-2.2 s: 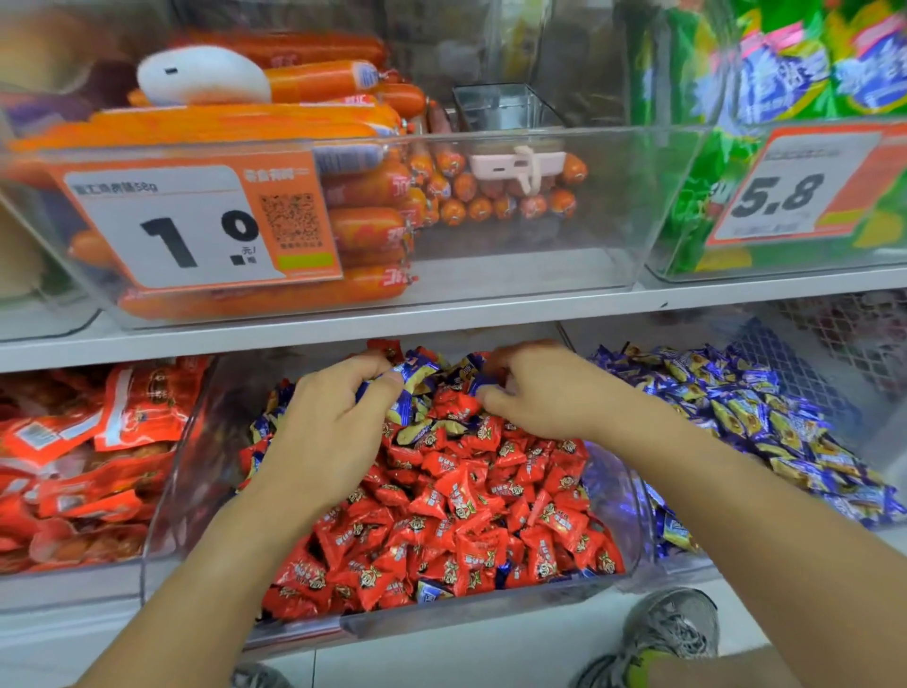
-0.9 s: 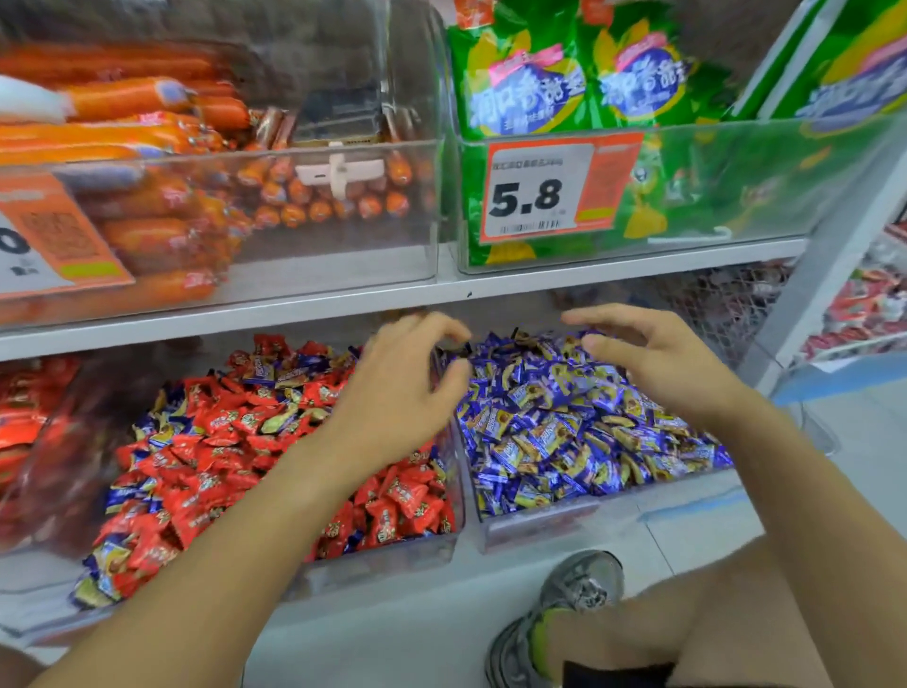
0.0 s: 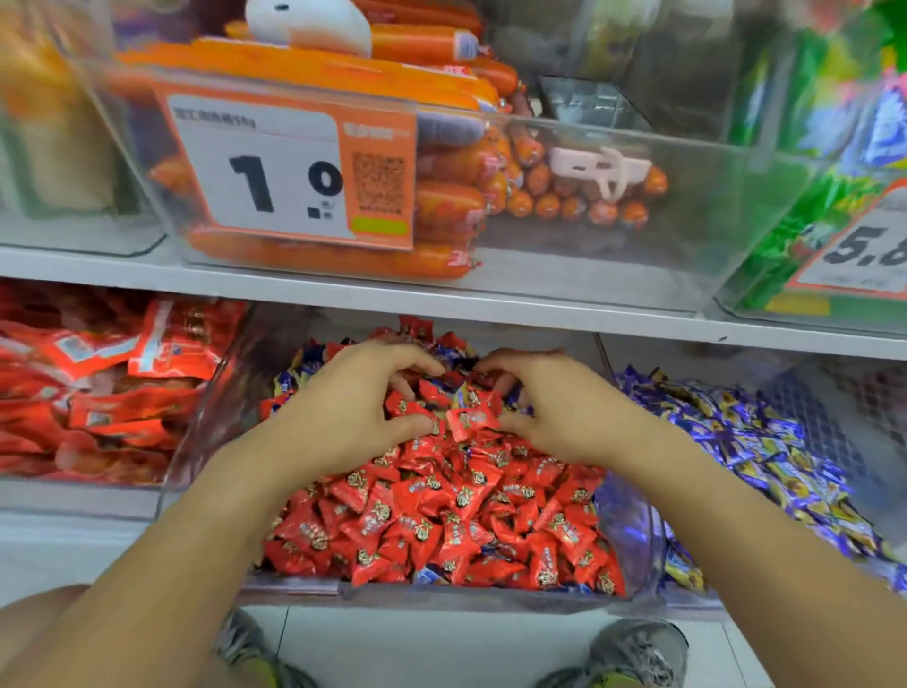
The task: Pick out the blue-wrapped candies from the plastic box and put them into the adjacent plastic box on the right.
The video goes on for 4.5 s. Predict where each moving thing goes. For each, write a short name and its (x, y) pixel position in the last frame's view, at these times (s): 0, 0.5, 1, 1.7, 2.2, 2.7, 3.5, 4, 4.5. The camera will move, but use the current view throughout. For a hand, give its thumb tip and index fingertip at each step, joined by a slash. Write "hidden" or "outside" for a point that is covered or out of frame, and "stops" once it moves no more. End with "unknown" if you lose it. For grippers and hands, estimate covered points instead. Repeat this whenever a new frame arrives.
bunch of blue-wrapped candies: hidden hidden (423, 379) (440, 370) (432, 384) (434, 391) (727, 436) hidden hidden
bunch of blue-wrapped candies: hidden hidden hidden (514, 396) (486, 385) (520, 383) (807, 435) hidden hidden
left hand: (437, 421)/(447, 367) (441, 413)/(430, 403) (410, 348)/(435, 354) (451, 363)/(435, 365) (443, 399)/(444, 363) (464, 404)/(447, 391) (736, 458)/(753, 423) (534, 431)/(503, 385) (424, 425)/(414, 386)
right hand: (494, 418)/(471, 361) (513, 416)/(501, 400) (516, 377)/(504, 378) (502, 395)/(485, 374) (448, 394)/(485, 384) (500, 372)/(499, 360) (787, 412)/(762, 399) (714, 415)/(697, 404) (475, 426)/(459, 372)

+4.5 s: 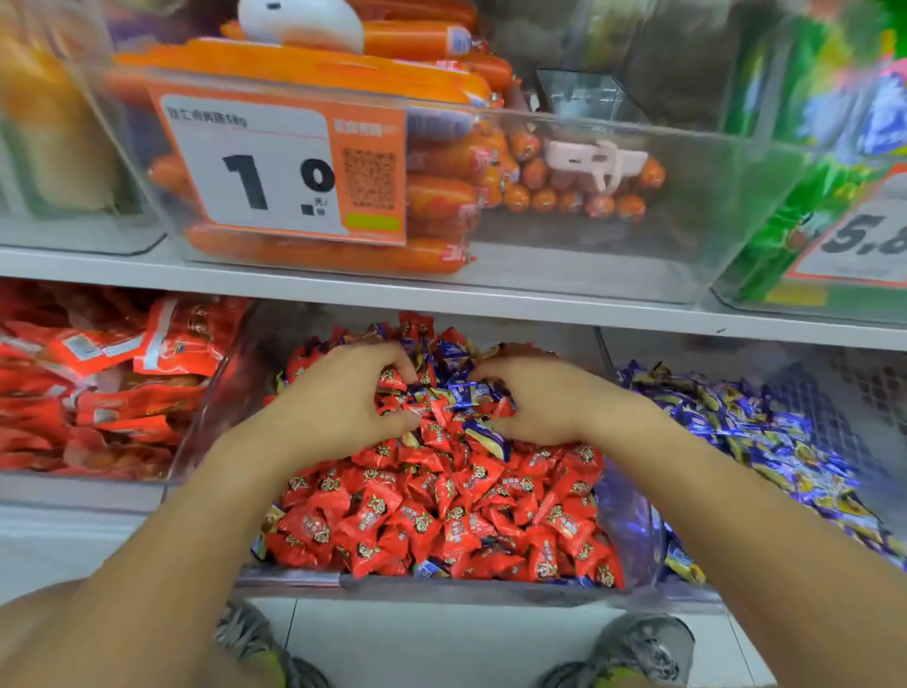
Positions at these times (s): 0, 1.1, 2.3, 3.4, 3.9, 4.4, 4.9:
bunch of blue-wrapped candies: hidden (439, 362) (351, 316) (439, 367) (455, 422) (716, 391) hidden
bunch of blue-wrapped candies: hidden (506, 404) (468, 347) (506, 363) (563, 398) (799, 400) hidden
left hand: (424, 420)/(414, 382) (441, 350)/(429, 363) (355, 316)/(346, 298) (477, 352)/(468, 380) (499, 413)/(472, 431) (731, 415)/(739, 398) (772, 482)/(707, 404)
right hand: (476, 421)/(460, 367) (486, 414)/(491, 421) (469, 340)/(445, 333) (480, 373)/(481, 364) (564, 381)/(554, 372) (765, 399)/(765, 390) (758, 439)/(732, 454)

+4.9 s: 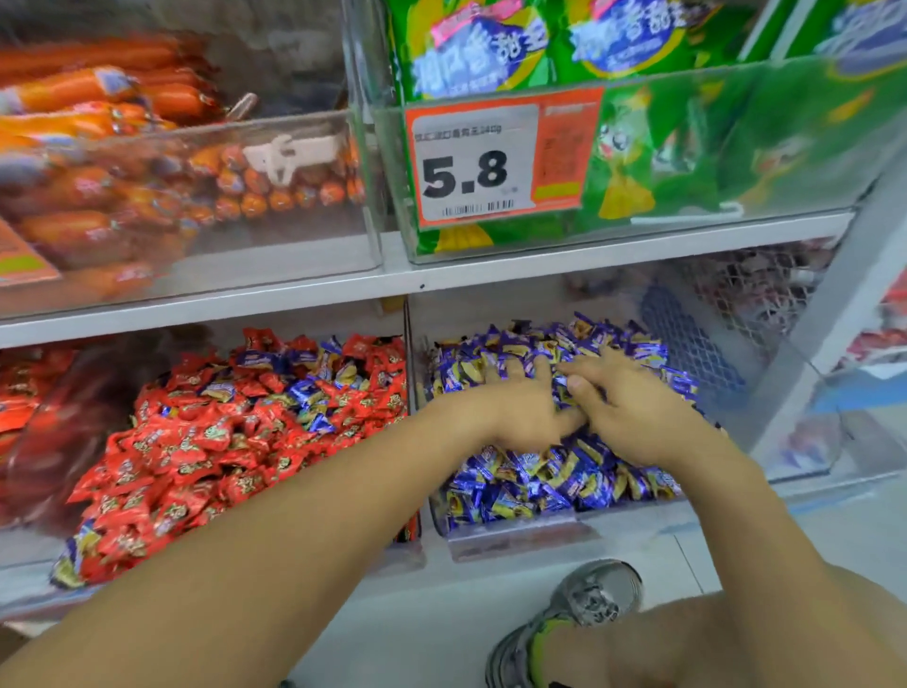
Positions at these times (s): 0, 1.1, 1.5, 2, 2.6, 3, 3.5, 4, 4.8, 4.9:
bunch of blue-wrapped candies: hidden hidden hidden hidden hidden (213, 395) (253, 404) (231, 388) (234, 389) (239, 406)
bunch of blue-wrapped candies: hidden hidden hidden hidden hidden (318, 374) (316, 399) (306, 356) (324, 382) (295, 388)
left hand: (583, 412)/(538, 352) (291, 410)/(300, 400) (259, 413)/(267, 385) (218, 453)/(227, 383) (234, 460)/(256, 389) (223, 401)/(221, 406) (250, 405)/(278, 378) (252, 380)/(249, 381) (251, 384)/(258, 369) (261, 391)/(278, 388)
right hand: (566, 375)/(561, 394) (307, 422)/(323, 359) (306, 422)/(305, 362) (229, 432)/(241, 395) (283, 431)/(268, 363) (305, 383)/(297, 363) (300, 433)/(291, 383) (287, 370)/(285, 365) (294, 385)/(294, 341) (269, 397)/(266, 355)

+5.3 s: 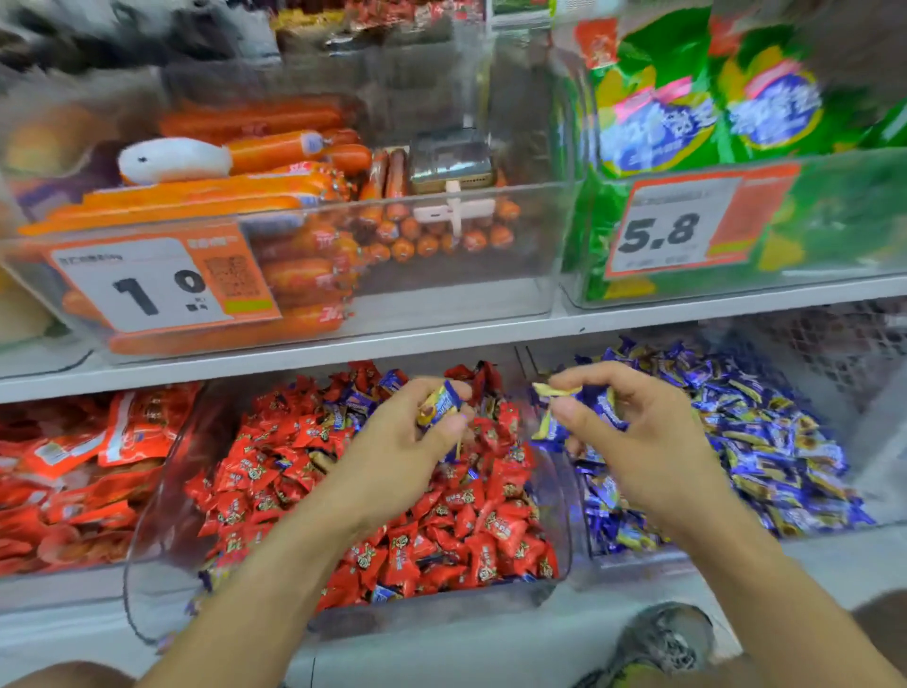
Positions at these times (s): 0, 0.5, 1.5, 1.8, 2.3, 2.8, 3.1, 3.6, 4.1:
bunch of blue-wrapped candies: hidden hidden hidden hidden hidden (398, 441) (383, 405) (379, 430) (378, 406)
left hand: (462, 412)/(471, 393) (577, 408)/(589, 370) (398, 471)/(394, 448) (374, 436)/(360, 457) (392, 452)/(391, 394) (406, 458)/(414, 420) (378, 403)/(380, 394) (394, 425)/(411, 430) (390, 401)/(381, 404)
right hand: (555, 402)/(552, 389) (696, 390)/(682, 360) (389, 401)/(378, 376) (352, 424)/(346, 395) (413, 448)/(392, 420) (444, 447)/(391, 368) (419, 414)/(409, 408) (439, 426)/(418, 376) (435, 419)/(438, 399)

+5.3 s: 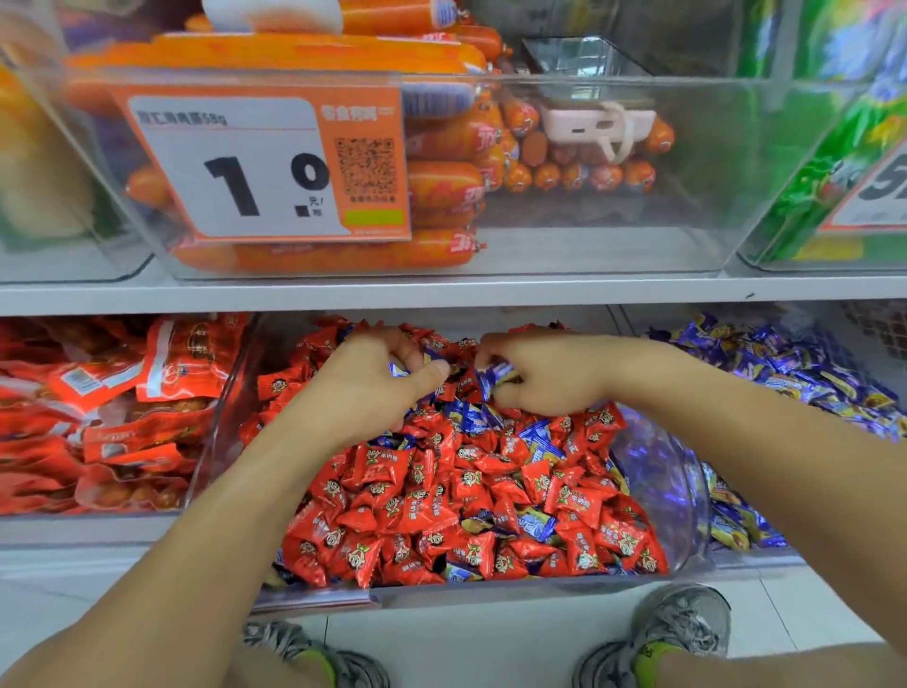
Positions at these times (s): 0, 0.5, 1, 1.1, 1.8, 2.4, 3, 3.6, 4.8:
bunch of blue-wrapped candies: (411, 369) (424, 376) (420, 412) (418, 415) (479, 435) (586, 435) hidden hidden hidden
bunch of blue-wrapped candies: (496, 379) (488, 371) (478, 433) (480, 444) (559, 397) (673, 401) hidden hidden hidden
left hand: (447, 360)/(417, 371) (446, 360)/(439, 368) (441, 384)/(443, 389) (441, 388)/(443, 393) (497, 450)/(482, 416) (650, 435)/(647, 406) (751, 380)/(743, 370) (489, 476)/(504, 433) (505, 470)/(477, 464)
right hand: (491, 390)/(478, 370) (470, 388)/(478, 366) (458, 470)/(454, 421) (464, 490)/(455, 430) (545, 401)/(529, 398) (630, 382)/(601, 388) outside/(837, 347) (585, 550)/(527, 458) (540, 408)/(536, 412)

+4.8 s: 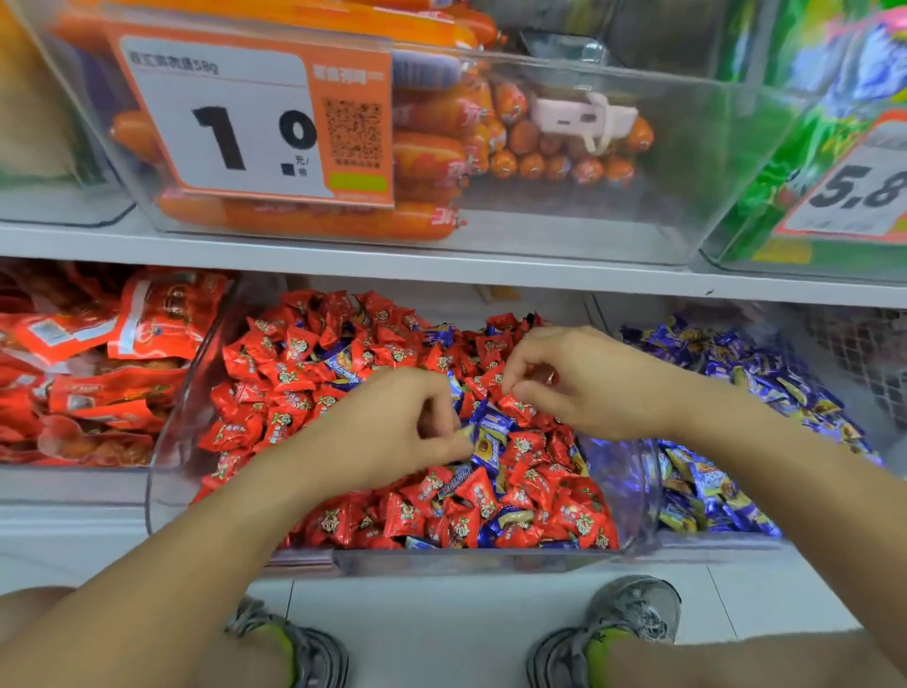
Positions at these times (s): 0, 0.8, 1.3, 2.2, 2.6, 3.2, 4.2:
bunch of blue-wrapped candies: hidden (444, 439) (410, 373) (387, 369) (443, 368) (662, 371) hidden
bunch of blue-wrapped candies: hidden (490, 412) (496, 382) (463, 387) (480, 363) (768, 369) hidden
left hand: (473, 447)/(446, 440) (451, 453)/(451, 421) (443, 374)/(434, 378) (390, 343)/(403, 360) (460, 336)/(461, 351) (690, 353)/(682, 360) (442, 472)/(465, 434)
right hand: (511, 390)/(507, 394) (474, 434)/(464, 396) (491, 387)/(461, 384) (445, 415)/(453, 384) (461, 358)/(444, 370) (730, 376)/(717, 355) (521, 499)/(501, 441)

